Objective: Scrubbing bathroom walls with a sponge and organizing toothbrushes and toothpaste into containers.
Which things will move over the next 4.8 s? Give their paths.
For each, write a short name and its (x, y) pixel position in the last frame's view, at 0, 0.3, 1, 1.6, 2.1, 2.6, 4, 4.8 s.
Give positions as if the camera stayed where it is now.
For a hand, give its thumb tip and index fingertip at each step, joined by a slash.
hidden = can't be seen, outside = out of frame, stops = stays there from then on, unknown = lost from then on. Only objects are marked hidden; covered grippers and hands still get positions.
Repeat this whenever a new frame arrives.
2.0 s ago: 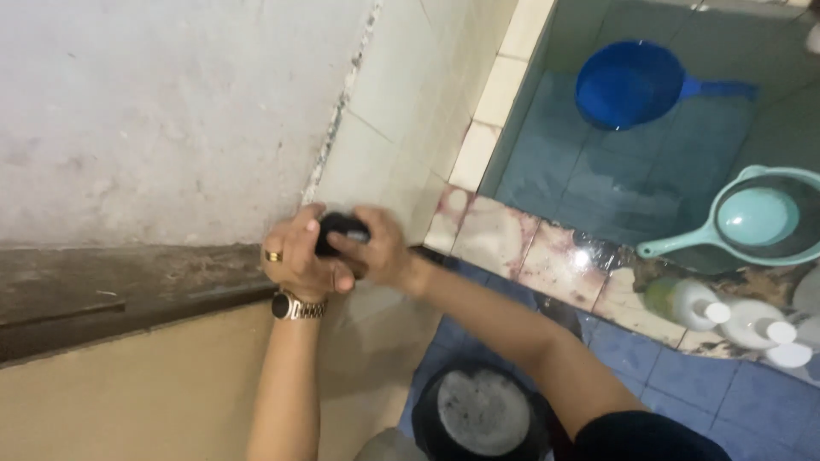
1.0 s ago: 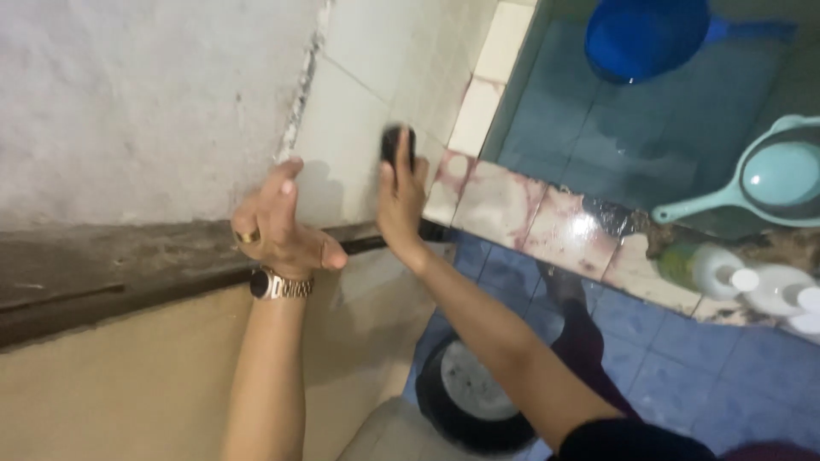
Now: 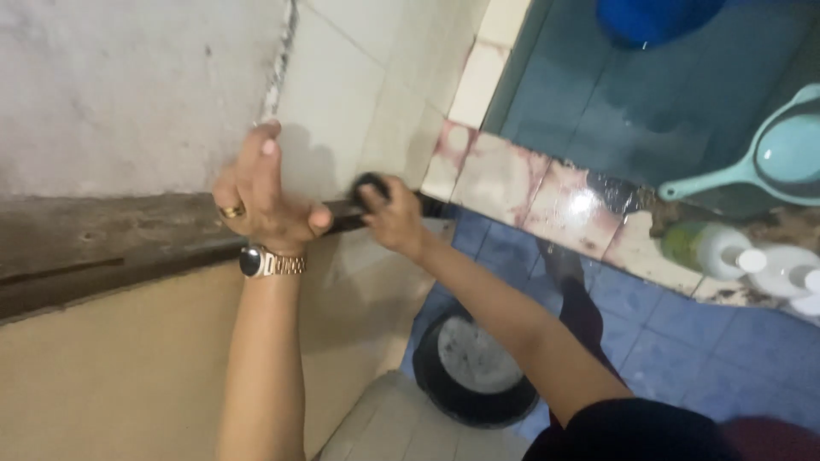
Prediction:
black scrub brush: (370, 193) (328, 150) (438, 138) (427, 154) (408, 145) (404, 41) outside outside
left hand: (332, 219)/(279, 132) (328, 203)/(277, 128) (291, 139)/(297, 111) (271, 113)/(300, 101) (279, 110)/(300, 110) (277, 102)/(300, 89) unknown
right hand: (364, 215)/(356, 179) (326, 188)/(322, 133) (423, 143)/(439, 120) (421, 163)/(436, 144) (405, 155)/(421, 127) (395, 71)/(408, 30) outside outside

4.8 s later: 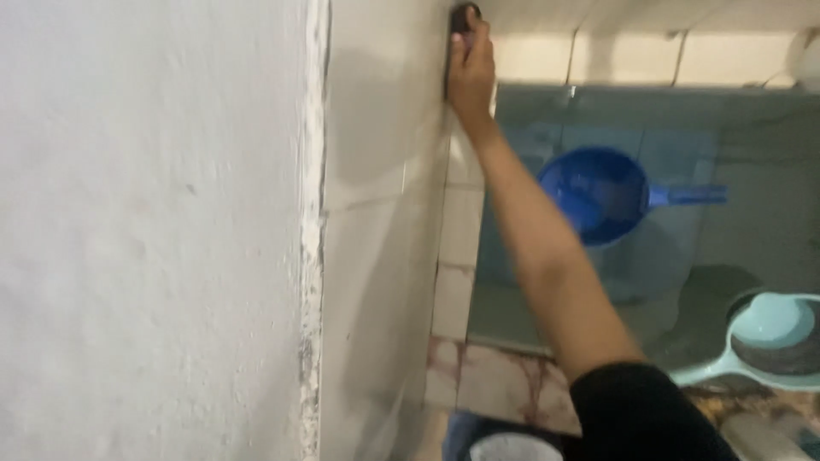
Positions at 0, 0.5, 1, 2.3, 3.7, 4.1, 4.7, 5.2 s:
black scrub brush: (463, 28) (456, 104) (452, 327) outside outside outside outside outside
light teal water dipper: (769, 341) (769, 341) (769, 341) (769, 341) (769, 341) (808, 358) (673, 272) (632, 374)
right hand: (455, 39)/(468, 15) (453, 104)/(459, 82) (454, 344)/(462, 316) outside outside (719, 452)/(705, 417) (721, 357)/(726, 341) outside

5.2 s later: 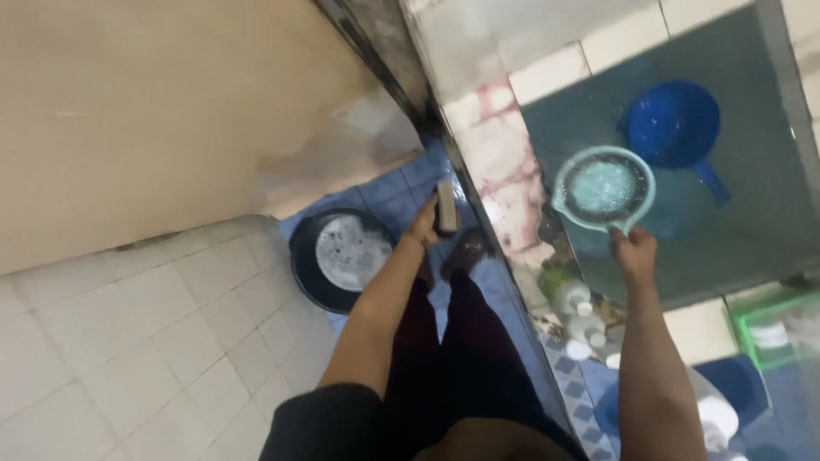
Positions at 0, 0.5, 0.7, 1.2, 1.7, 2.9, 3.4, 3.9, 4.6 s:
black scrub brush: (446, 207) (448, 199) (446, 199) (448, 206) (442, 212) (458, 160) outside outside outside
light teal water dipper: (605, 190) (508, 206) (503, 208) (497, 207) (505, 193) (521, 200) stops
left hand: (439, 189)/(449, 198) (441, 180)/(447, 186) (441, 187)/(443, 189) (443, 193)/(447, 196) (437, 203)/(440, 204) (419, 118)/(398, 57) outside outside outside
right hand: (614, 230)/(614, 239) (518, 247)/(526, 252) (511, 249)/(525, 250) (505, 247)/(516, 245) (508, 220)/(517, 208) (455, 163)/(477, 133) outside unknown

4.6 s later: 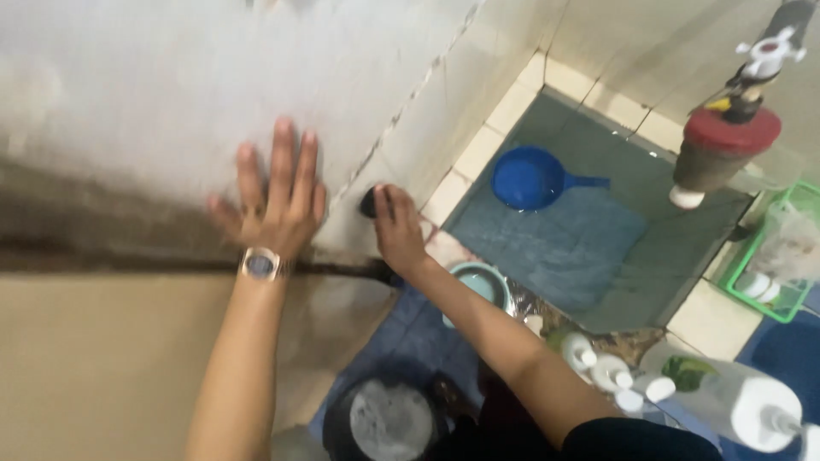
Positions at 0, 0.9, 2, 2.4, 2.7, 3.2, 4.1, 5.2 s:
black scrub brush: (374, 202) (348, 231) (463, 107) (493, 75) (404, 208) (433, 231) hidden (521, 117)
left hand: (316, 171)/(318, 127) (300, 159)/(320, 128) (247, 292)/(252, 292) (343, 186)/(331, 152) (348, 165)/(334, 123) (362, 188)/(374, 156) (349, 217)/(359, 200) (356, 200)/(379, 175)
right hand: (373, 215)/(374, 187) (345, 246)/(354, 220) unknown

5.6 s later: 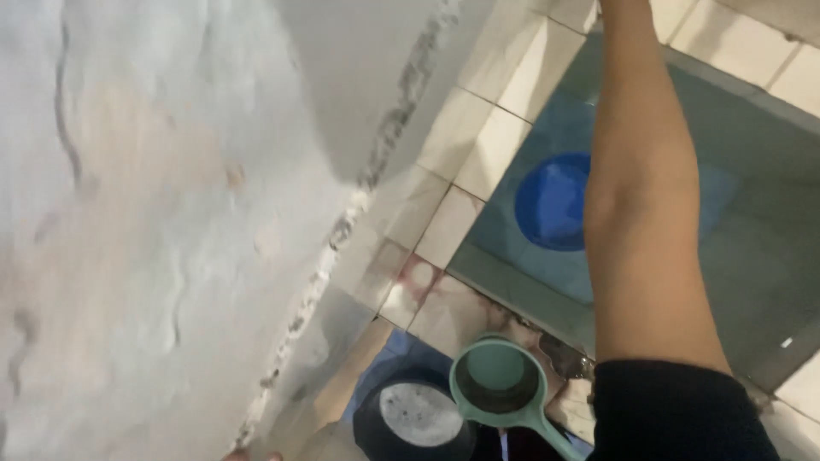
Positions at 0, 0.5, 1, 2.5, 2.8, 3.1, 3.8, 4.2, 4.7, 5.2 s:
black scrub brush: (553, 106) (532, 85) (399, 332) hidden (480, 154) (410, 293) (394, 353) outside outside outside
left hand: (284, 442)/(284, 423) outside outside (263, 379)/(257, 347) outside outside outside outside (498, 412)/(507, 406) (524, 409)/(543, 418)
right hand: (519, 44)/(535, 6) (529, 84)/(541, 61) (399, 344)/(401, 321) (529, 40)/(545, 6) (471, 171)/(486, 141) (412, 308)/(412, 284) (398, 365)/(391, 345) outside outside outside

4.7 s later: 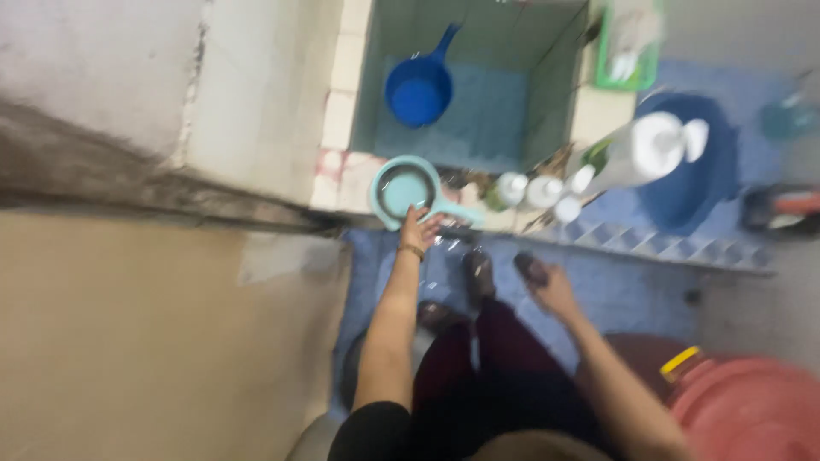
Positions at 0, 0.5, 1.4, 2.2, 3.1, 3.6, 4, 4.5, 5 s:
black scrub brush: (530, 269) (526, 277) (586, 281) (640, 268) (512, 210) (475, 234) (474, 202) (481, 183) (496, 207)
light teal water dipper: (406, 192) (412, 188) (567, 266) (433, 223) (360, 146) stops
small bottle with green label: (506, 191) (506, 191) (506, 191) (506, 191) (506, 191) (503, 184) (420, 159) (399, 171) (399, 178)
left hand: (414, 199)/(425, 207) (435, 199)/(450, 203) (571, 308)/(561, 311) (444, 258)/(441, 272) (460, 169)/(460, 135) (504, 178)/(521, 178) (423, 149)/(426, 143) (399, 164)/(407, 159) (401, 170)/(407, 165)
right hand: (528, 282)/(534, 258) (525, 293)/(527, 268) (584, 269)/(579, 271) (633, 274)/(643, 264) (496, 216)/(509, 223) (467, 248)/(476, 225) (460, 210)/(473, 190) (464, 196)/(481, 175) (484, 221)/(496, 216)

